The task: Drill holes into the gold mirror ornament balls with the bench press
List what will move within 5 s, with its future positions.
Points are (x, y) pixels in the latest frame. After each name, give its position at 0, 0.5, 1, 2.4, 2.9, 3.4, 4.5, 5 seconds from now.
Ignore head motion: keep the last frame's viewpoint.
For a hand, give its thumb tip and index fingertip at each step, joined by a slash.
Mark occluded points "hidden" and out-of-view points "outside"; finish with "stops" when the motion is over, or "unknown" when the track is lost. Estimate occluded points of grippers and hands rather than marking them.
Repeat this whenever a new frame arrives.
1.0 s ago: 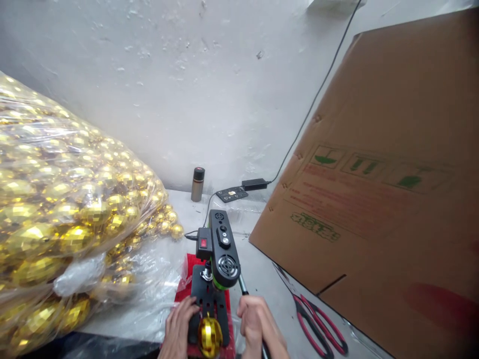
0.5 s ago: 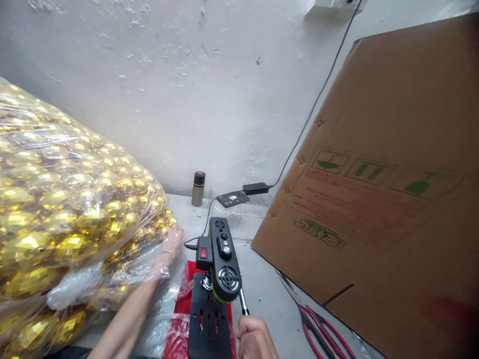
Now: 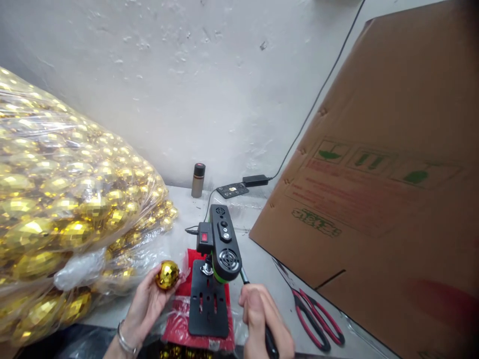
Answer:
drill press lever handle: (258, 309) (260, 310) (258, 316) (248, 315) (247, 315) (245, 315) (254, 308) (255, 309)
gold mirror ball: (168, 275) (192, 300) (201, 293) (212, 293) (211, 293) (212, 293) (204, 322) hidden
left hand: (163, 268)/(166, 264) (187, 283)/(191, 281) (203, 291)/(194, 279) (217, 305)/(212, 284) (218, 307)/(211, 284) (218, 306)/(211, 283) (206, 329)/(202, 301) (174, 224)/(169, 225)

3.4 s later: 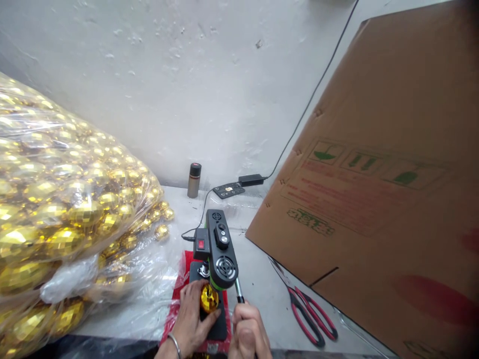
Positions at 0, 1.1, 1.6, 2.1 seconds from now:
drill press lever handle: (244, 319) (253, 314) stops
gold mirror ball: (210, 298) (202, 325) hidden hidden
gold mirror ball: (162, 232) (162, 232) (163, 231) (164, 286)
left hand: (216, 309)/(208, 285) (204, 333)/(200, 304) (170, 227)/(165, 228) (160, 277)/(161, 269)
right hand: (247, 323)/(230, 339) (252, 304)/(236, 325) unknown

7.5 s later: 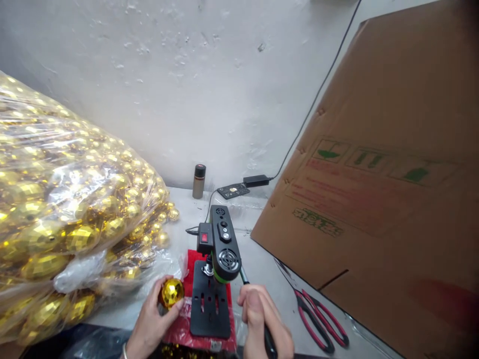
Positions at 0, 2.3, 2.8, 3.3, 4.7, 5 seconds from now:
drill press lever handle: (255, 309) hidden hidden (246, 314) hidden (257, 312)
gold mirror ball: (171, 293) (213, 297) (213, 297) (214, 296) hidden hidden
gold mirror ball: (162, 239) (162, 239) (162, 239) (162, 239) (169, 243) (165, 292)
left hand: (179, 293)/(174, 277) (214, 308)/(214, 287) (215, 308)/(215, 286) (215, 308)/(214, 285) (177, 250)/(177, 240) (164, 286)/(169, 277)

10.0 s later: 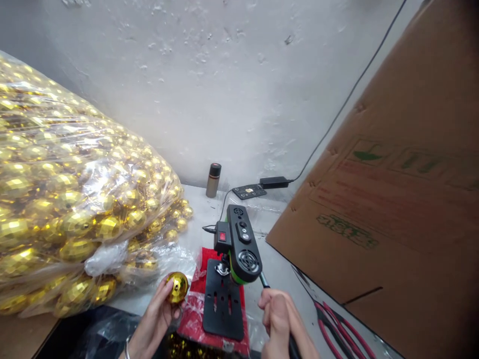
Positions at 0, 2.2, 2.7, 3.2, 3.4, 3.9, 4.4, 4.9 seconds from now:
drill press lever handle: (278, 314) hidden hidden (265, 321) (265, 321) (261, 322) (277, 314) (276, 319)
gold mirror ball: (177, 287) (227, 299) (227, 299) (227, 298) (227, 298) (228, 296) (218, 329) hidden
left hand: (173, 280)/(177, 274) (234, 308)/(229, 290) (234, 307)/(227, 290) (233, 307)/(227, 290) (233, 307)/(227, 289) (232, 308)/(228, 287) (218, 330)/(218, 307) (180, 231)/(179, 227)

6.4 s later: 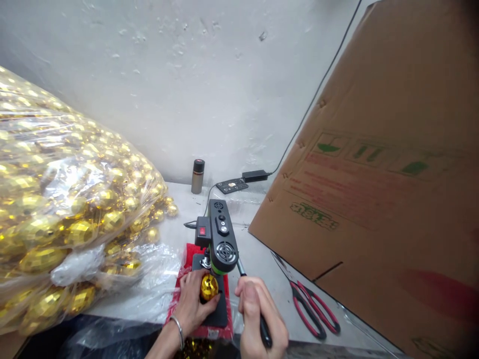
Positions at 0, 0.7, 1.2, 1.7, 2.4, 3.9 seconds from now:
drill press lever handle: (253, 303) (242, 303) (242, 304) (242, 304) (237, 304) (251, 297)
gold mirror ball: (153, 235) (153, 235) (153, 235) (153, 235) (153, 235) (147, 269)
left hand: (213, 296)/(209, 276) (214, 298)/(211, 280) (214, 297)/(212, 278) (214, 297)/(211, 279) (214, 297)/(211, 280) (153, 263)/(157, 259)
right hand: (249, 286)/(236, 307) (245, 305)/(230, 326) (243, 308)/(229, 324) (243, 308)/(227, 324) (238, 317)/(222, 325) (249, 275)/(235, 302)

